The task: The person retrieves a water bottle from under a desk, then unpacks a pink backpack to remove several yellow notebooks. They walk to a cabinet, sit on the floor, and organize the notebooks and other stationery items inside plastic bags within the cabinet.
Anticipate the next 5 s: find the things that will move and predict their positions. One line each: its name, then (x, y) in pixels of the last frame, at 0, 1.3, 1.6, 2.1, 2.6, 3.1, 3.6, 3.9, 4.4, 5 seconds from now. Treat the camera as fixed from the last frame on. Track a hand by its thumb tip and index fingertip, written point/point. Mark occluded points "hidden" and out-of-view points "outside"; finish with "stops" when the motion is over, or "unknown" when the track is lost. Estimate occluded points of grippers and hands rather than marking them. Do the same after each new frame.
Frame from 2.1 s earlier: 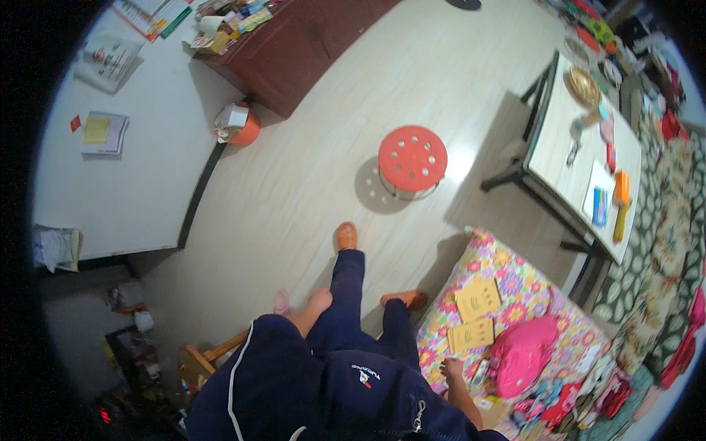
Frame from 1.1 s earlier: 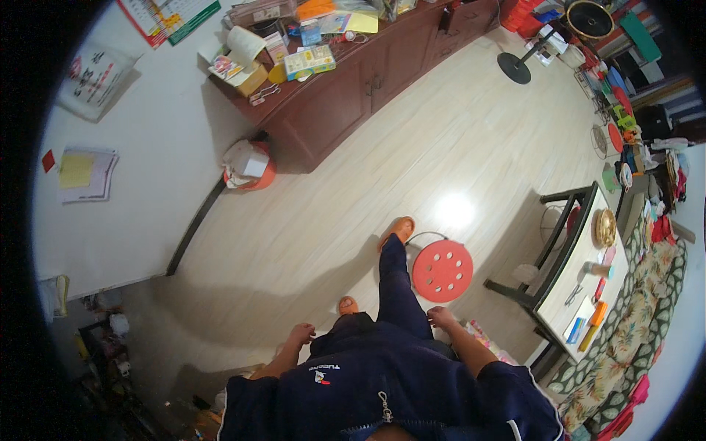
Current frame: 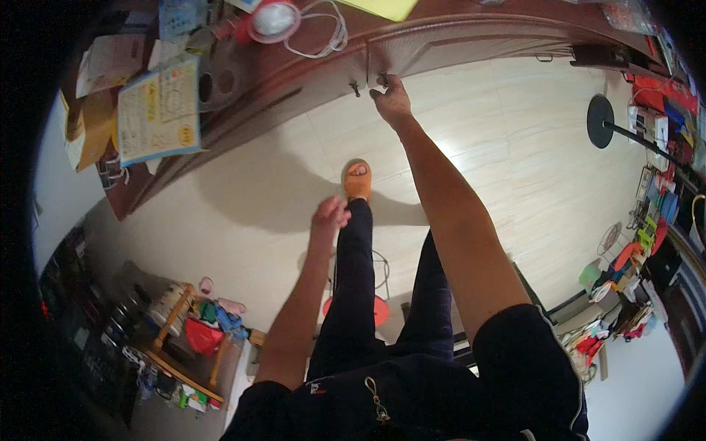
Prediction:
right cabinet door, brown with white inside: (458, 47) (565, 161) (573, 151) (572, 141) (543, 133) stops
left cabinet door, brown with white inside: (292, 97) (247, 108) (241, 115) (281, 218) (242, 251) (271, 209) stops
clear plastic carrier bag with yellow notebooks: hidden (364, 57) (364, 57) (364, 57) (364, 57) (364, 57) (360, 53) (357, 52) (378, 56) (382, 51)
left hand: (338, 203)/(338, 197) (339, 99)/(326, 95) (330, 88)/(320, 86) (350, 214)/(342, 212) (299, 283)/(293, 282) (341, 170)/(340, 166) (351, 81)/(335, 63) (370, 97)/(371, 85) (377, 96)/(365, 80) (375, 84)/(361, 77)
right hand: (371, 91)/(382, 78) (542, 200)/(537, 199) (547, 193)/(547, 194) (518, 172)/(519, 169) (465, 94)/(467, 87) (383, 45)/(395, 23) (371, 109)/(368, 102) (385, 59)/(398, 38) (413, 54)/(409, 43) (420, 43)/(419, 39)

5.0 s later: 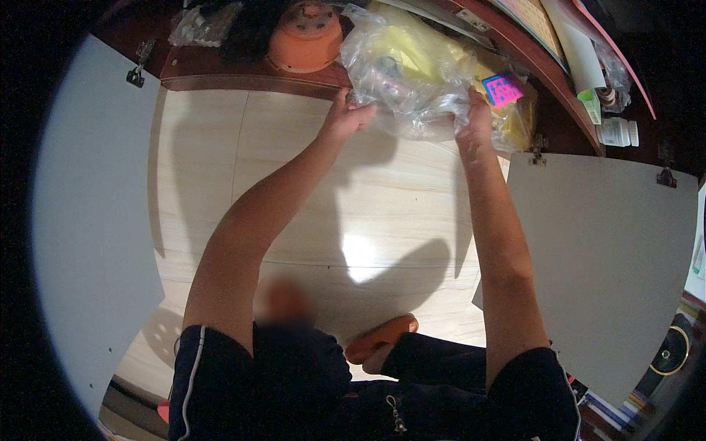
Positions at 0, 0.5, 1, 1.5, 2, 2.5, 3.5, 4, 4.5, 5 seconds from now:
clear plastic carrier bag with yellow notebooks: (406, 75) (419, 60) (405, 62) (385, 116) (311, 223) (292, 222) (312, 223) stops
wrapped pack of yellow notebooks: hidden hidden hidden hidden (381, 58) (381, 58) (372, 110) (383, 110) (403, 154) (409, 177)
left hand: (375, 105)/(356, 91) (361, 91)/(357, 82) (376, 90)/(354, 75) (351, 94)/(366, 95) (297, 210)/(314, 194) (267, 212)/(280, 192) (337, 131)/(342, 129) (392, 160)/(379, 145) (400, 206)/(389, 192) (358, 168)/(366, 167)
right hand: (470, 88)/(467, 83) (512, 68)/(497, 60) (426, 91)/(442, 59) (386, 175)/(371, 170) (282, 319)/(280, 310) (326, 213)/(319, 210) (384, 157)/(380, 152) (403, 151)/(385, 147) (386, 186)/(371, 177) (391, 194)/(366, 187)

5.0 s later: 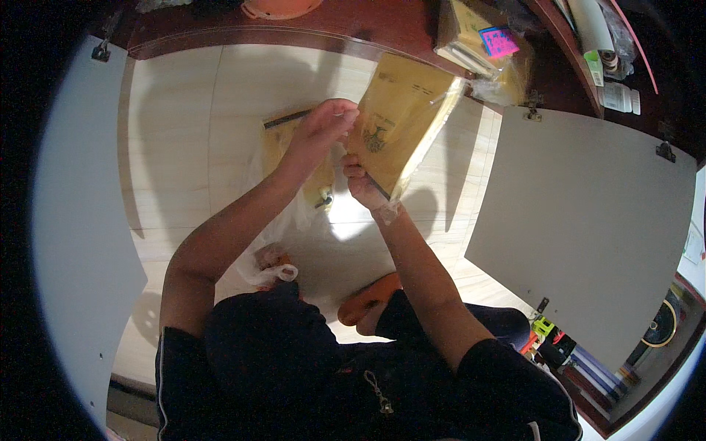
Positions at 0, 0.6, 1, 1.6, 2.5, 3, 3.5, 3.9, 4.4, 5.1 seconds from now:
wrapped pack of yellow notebooks: (404, 123) (378, 115) (339, 99) (353, 102) (378, 28) (373, 2) stops
thin wrapped pack of yellow notebooks: hidden hidden hidden hidden hidden hidden hidden hidden (479, 22) (375, 50)
wrapped pack of yellow notebooks: hidden hidden hidden hidden hidden hidden hidden hidden (467, 26) (393, 89)
left hand: (349, 112)/(357, 112) (336, 85)/(354, 88) (328, 106)/(336, 94) (334, 86)/(353, 94) (362, 10)/(361, 6) (347, 67)/(351, 30) (340, 97)/(343, 75) (338, 108)/(339, 93) (348, 107)/(350, 103) (346, 59)/(351, 57)
right hand: (383, 142)/(355, 136) (360, 145)/(343, 140) (369, 141)/(377, 124) (383, 148)/(379, 134) (419, 131)/(399, 128) (473, 57)/(463, 53) (507, 35)/(493, 35) (536, 60)/(529, 56) (493, 53)/(477, 51) (428, 91)/(398, 79)

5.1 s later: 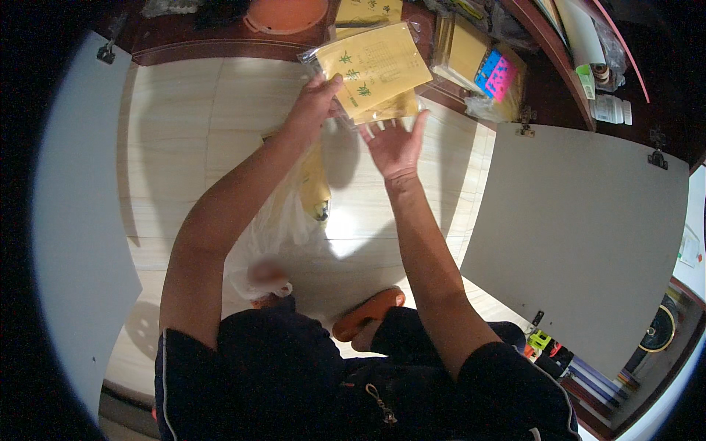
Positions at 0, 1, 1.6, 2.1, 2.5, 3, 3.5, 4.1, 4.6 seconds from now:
thin wrapped pack of yellow notebooks: (371, 68) (360, 28) (371, 54) (371, 54) (371, 54) (371, 54) hidden hidden hidden
wrapped pack of yellow notebooks: (388, 107) (391, 171) (385, 155) (376, 140) (367, 150) (406, 107) (362, 21) stops
small stack of yellow notebooks: (463, 51) (463, 51) (463, 51) (463, 51) (463, 51) (463, 51) (463, 51) (466, 50) (498, 45)
left hand: (342, 77)/(347, 75) (363, 58)/(356, 60) (375, 130)/(375, 121) (350, 101)/(362, 103) (341, 110)/(355, 113) (385, 131)/(374, 89) (320, 76)/(317, 44) (306, 192)/(317, 169) (310, 191)/(321, 171)
right hand: (422, 110)/(393, 97) (416, 210)/(401, 197) (413, 198)/(408, 177) (419, 185)/(411, 169) (397, 186)/(387, 174) (437, 147)/(421, 132) (440, 70)/(427, 71) (490, 76)/(479, 73) (521, 70)/(517, 62)

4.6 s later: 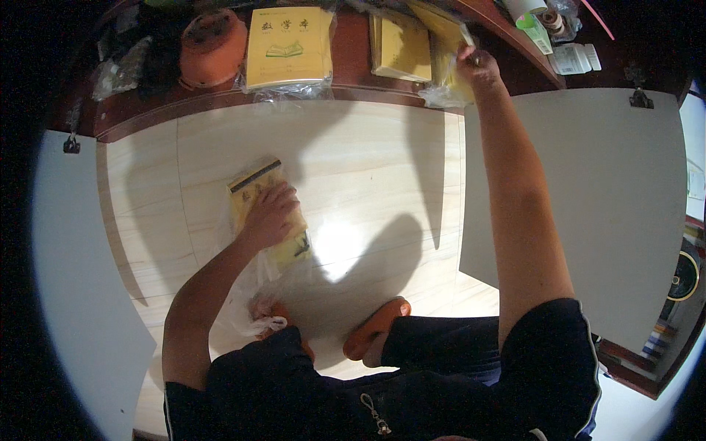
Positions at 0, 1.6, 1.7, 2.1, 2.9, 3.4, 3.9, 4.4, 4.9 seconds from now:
small stack of yellow notebooks: (441, 28) (417, 33) (416, 35) (404, 39) (401, 50) stops
pink and blue stencil rulers: hidden (453, 43) (443, 37) (423, 39) (422, 46) stops
thick stack of yellow notebooks in plastic bag: (450, 77) (450, 77) (450, 77) (450, 77) (450, 77) (464, 69) (459, 70) (451, 84) (446, 87)
left hand: (289, 224)/(295, 202) (298, 246)/(307, 205) stops
right hand: (474, 46)/(467, 39) (457, 45)/(436, 45) (451, 49)/(431, 50) (433, 51)/(418, 51) (404, 74)/(398, 84) (472, 78)/(458, 81) (481, 68)/(459, 66) (442, 94)/(427, 87) (456, 102)/(435, 91)

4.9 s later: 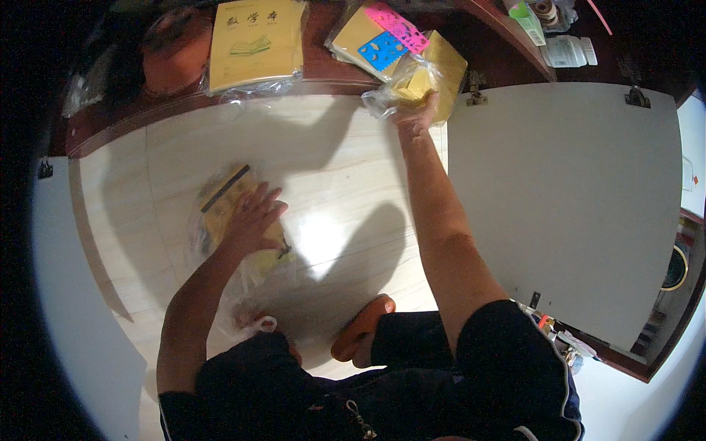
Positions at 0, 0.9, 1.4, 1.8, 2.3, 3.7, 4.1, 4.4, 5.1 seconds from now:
thick stack of yellow notebooks in plastic bag: (428, 79) (431, 95) (381, 180) (282, 202) (238, 213) (150, 264) (153, 261) (167, 256) (172, 252)
left hand: (278, 249)/(283, 206) (280, 247)/(285, 205) (310, 245)/(301, 201) (290, 203)/(275, 187) (246, 217)/(254, 182) (205, 203)/(222, 185) (203, 204)/(217, 186) (206, 204)/(221, 187) (189, 201)/(220, 179)
right hand: (438, 93)/(415, 82) (450, 120)/(433, 111) (420, 202)/(402, 191) (341, 230)/(337, 218) (326, 278)/(329, 253) (219, 295)/(215, 203) (228, 300)/(238, 217) (236, 263)/(250, 213) (243, 230)/(250, 205)

